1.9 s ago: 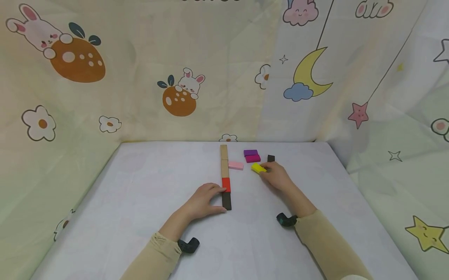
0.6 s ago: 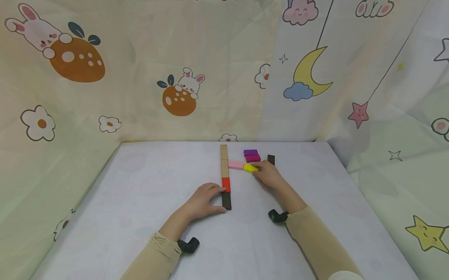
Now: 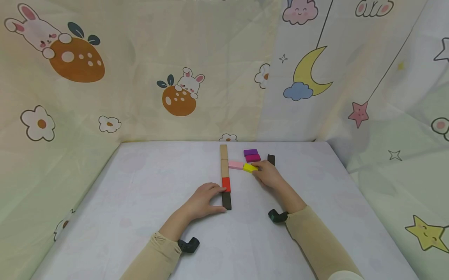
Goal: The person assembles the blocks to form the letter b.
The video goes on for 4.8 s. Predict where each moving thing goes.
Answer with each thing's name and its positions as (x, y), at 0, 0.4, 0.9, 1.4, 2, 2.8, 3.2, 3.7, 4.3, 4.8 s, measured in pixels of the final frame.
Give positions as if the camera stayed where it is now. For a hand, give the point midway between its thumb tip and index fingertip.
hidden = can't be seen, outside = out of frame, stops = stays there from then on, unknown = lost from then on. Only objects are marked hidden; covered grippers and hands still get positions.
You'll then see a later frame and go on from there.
dark brown block: (272, 159) (272, 159) (272, 159) (271, 161) (272, 166) (273, 166) (274, 166) (273, 165) (270, 169) (267, 173)
right hand: (254, 169) (255, 168) (272, 163) (275, 166) (274, 167) (275, 166) (276, 167) (277, 167) (275, 170) (272, 174)

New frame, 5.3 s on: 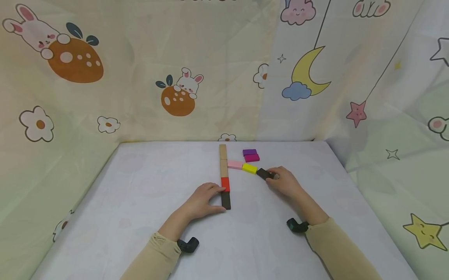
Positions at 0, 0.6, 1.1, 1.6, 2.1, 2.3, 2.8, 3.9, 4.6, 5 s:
right hand: (269, 176) (268, 177) (268, 178) (268, 177) (268, 177) (268, 177) (270, 171) (260, 159) (265, 158) (265, 158)

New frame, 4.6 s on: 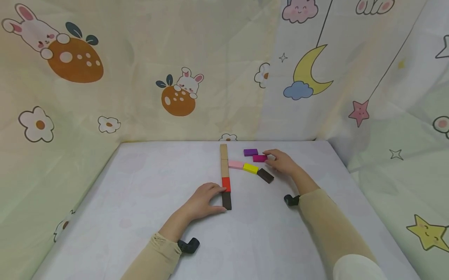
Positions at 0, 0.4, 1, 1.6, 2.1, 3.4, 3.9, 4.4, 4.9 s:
magenta block: (260, 159) (260, 159) (266, 159) (266, 159) (266, 161) (264, 177) (262, 186) (259, 191) (257, 191)
right hand: (267, 158) (267, 158) (269, 159) (268, 159) (268, 160) (265, 178) (261, 187) (258, 192) (257, 193)

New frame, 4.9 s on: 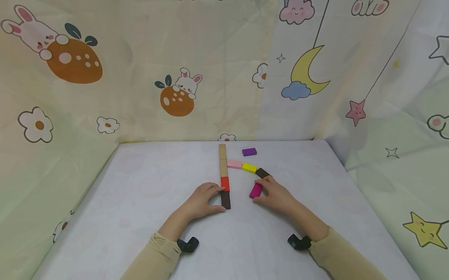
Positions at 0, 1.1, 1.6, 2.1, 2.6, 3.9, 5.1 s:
right hand: (256, 193) (268, 176) (270, 179) (267, 182) (265, 184) (264, 185) (259, 194)

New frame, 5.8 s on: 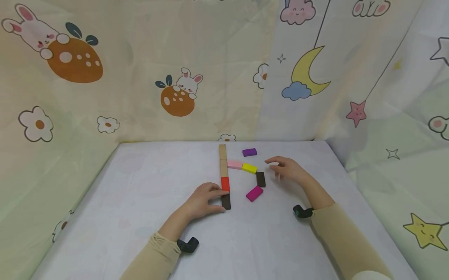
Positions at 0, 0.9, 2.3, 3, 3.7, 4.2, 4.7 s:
purple block: (250, 152) (250, 152) (252, 152) (256, 154) (257, 155) (257, 159) (251, 169)
right hand: (270, 166) (263, 151) (259, 151) (262, 155) (263, 157) (262, 161) (256, 172)

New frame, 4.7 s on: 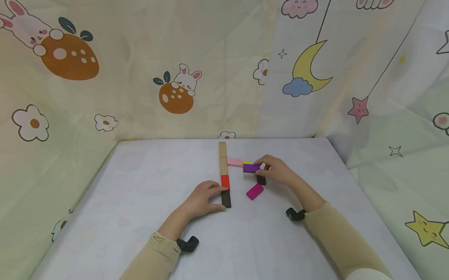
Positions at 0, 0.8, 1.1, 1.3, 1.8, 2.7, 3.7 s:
purple block: (251, 168) (241, 191) (239, 195) (239, 196) stops
right hand: (257, 170) (246, 192) (244, 196) (243, 197) (244, 197) (245, 197) (246, 191)

